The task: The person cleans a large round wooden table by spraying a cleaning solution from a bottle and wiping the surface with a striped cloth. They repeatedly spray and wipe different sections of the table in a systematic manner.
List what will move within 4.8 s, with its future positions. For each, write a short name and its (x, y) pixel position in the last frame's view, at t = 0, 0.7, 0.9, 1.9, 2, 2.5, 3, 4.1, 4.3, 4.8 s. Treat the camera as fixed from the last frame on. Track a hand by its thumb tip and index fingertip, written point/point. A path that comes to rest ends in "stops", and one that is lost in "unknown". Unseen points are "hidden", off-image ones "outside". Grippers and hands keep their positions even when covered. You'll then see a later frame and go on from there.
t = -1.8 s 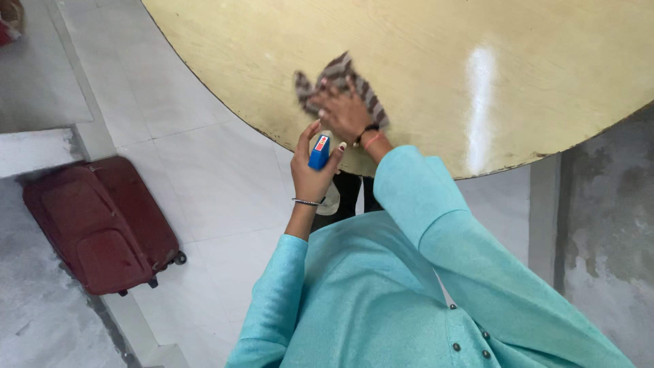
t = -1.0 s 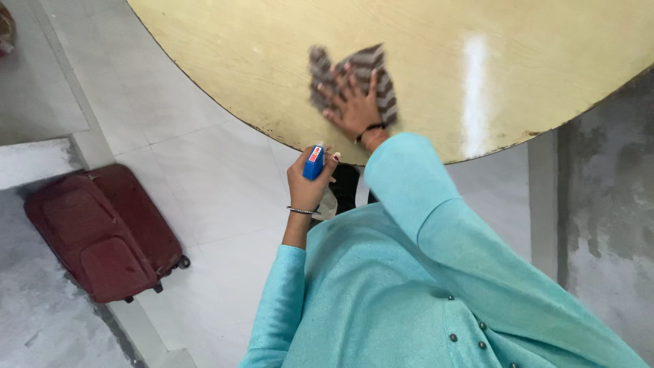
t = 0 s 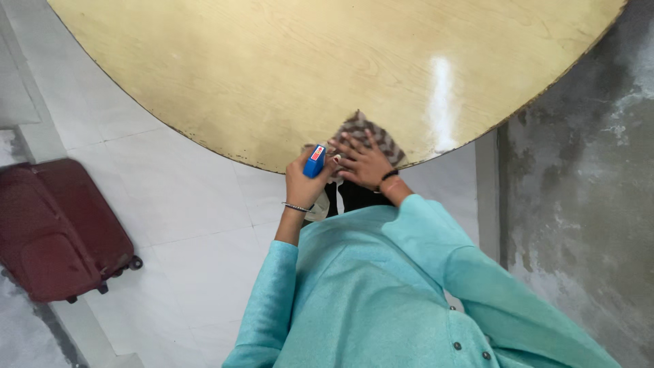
spray bottle with blue nozzle: (316, 172) (341, 166) (346, 154) (342, 115) (337, 112) (346, 97) (392, 90) (413, 105) (400, 115) (394, 128)
brown striped cloth: (363, 144) (371, 123) (415, 133) outside outside (447, 99) (440, 10) (521, 56) outside (445, 109)
left hand: (337, 158)/(330, 150) (363, 153)/(355, 143) (369, 143)/(362, 136) (366, 100)/(361, 92) (362, 96)/(356, 88) (369, 82)/(365, 76) (418, 72)/(411, 65) (438, 85)/(429, 79) (423, 95)/(415, 88) (419, 111)/(412, 103)
right hand: (344, 170)/(342, 157) (353, 155)/(348, 131) (394, 157)/(390, 133) (451, 8)/outside outside (422, 122)/(422, 98) (408, 40)/(412, 4) (492, 85)/(494, 50) outside (427, 130)/(420, 108)

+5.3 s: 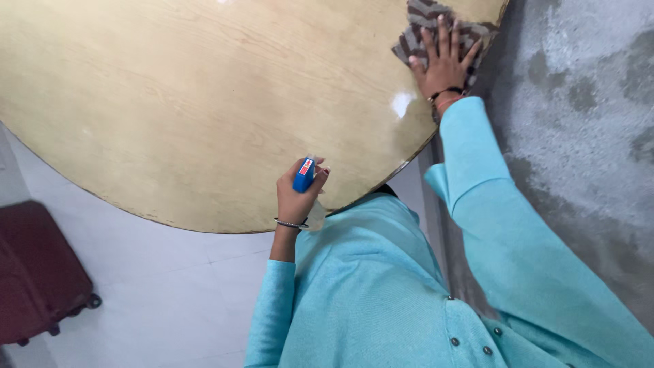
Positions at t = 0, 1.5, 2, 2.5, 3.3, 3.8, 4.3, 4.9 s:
spray bottle with blue nozzle: (306, 185) (274, 146) (264, 137) (250, 155) (301, 185) (321, 197) (331, 200) (289, 217)
brown striped cloth: (442, 45) outside (322, 42) (344, 143) (377, 153) (383, 56) (429, 40) (321, 131)
left hand: (326, 169)/(322, 161) (289, 121)/(283, 117) (280, 118)/(274, 112) (265, 135)/(262, 130) (318, 164)/(313, 157) (338, 176)/(332, 170) (349, 183)/(341, 177) (302, 197)/(295, 192)
right hand: (410, 64)/(421, 33) (294, 33)/(285, 0) (303, 76)/(295, 51) (332, 169)/(318, 152) (364, 182)/(352, 165) (360, 93)/(355, 68) (391, 59)/(401, 20) (316, 166)/(300, 145)

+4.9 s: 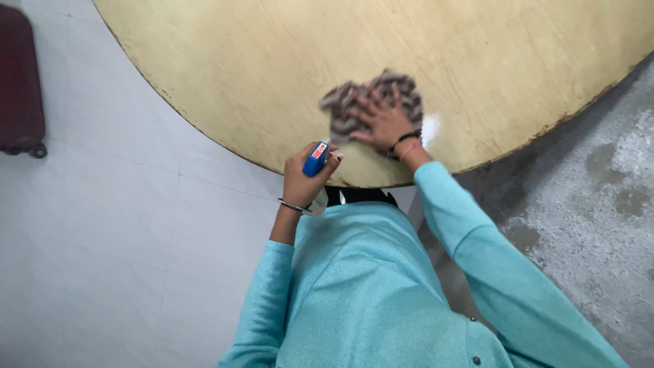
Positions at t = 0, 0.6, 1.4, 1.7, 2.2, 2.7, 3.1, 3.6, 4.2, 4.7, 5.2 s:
spray bottle with blue nozzle: (315, 169) (255, 136) (249, 86) (246, 73) (230, 57) (215, 105) (204, 124) (192, 152) (211, 151) (271, 135) (322, 131)
brown striped cloth: (374, 106) (337, 144) (325, 102) outside (287, 53) (296, 21) (298, 35) (255, 123) (302, 106) (419, 87) (423, 102)
left hand: (340, 156)/(332, 148) (278, 125)/(277, 118) (274, 81)/(272, 75) (270, 64)/(267, 57) (254, 43)/(255, 39) (236, 89)/(237, 86) (223, 108)/(223, 104) (214, 138)/(214, 136) (234, 140)/(228, 143) (298, 131)/(281, 136) (352, 123)/(330, 132)
right hand: (350, 136)/(347, 108) (311, 170)/(304, 148) (301, 127)/(297, 104) outside (271, 79)/(266, 55) (264, 52)/(257, 18) (278, 62)/(277, 37) (234, 150)/(223, 130) (274, 130)/(277, 106) (386, 98)/(390, 71) (391, 112)/(400, 87)

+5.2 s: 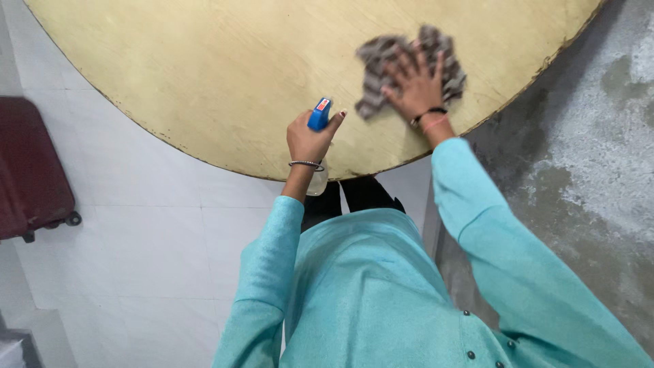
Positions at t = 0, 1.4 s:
spray bottle with blue nozzle: (318, 129) (304, 152)
brown striped cloth: (412, 71) (343, 111)
left hand: (345, 113)/(326, 127) (321, 132)/(316, 139)
right hand: (382, 90)/(385, 63) (325, 156)/(315, 136)

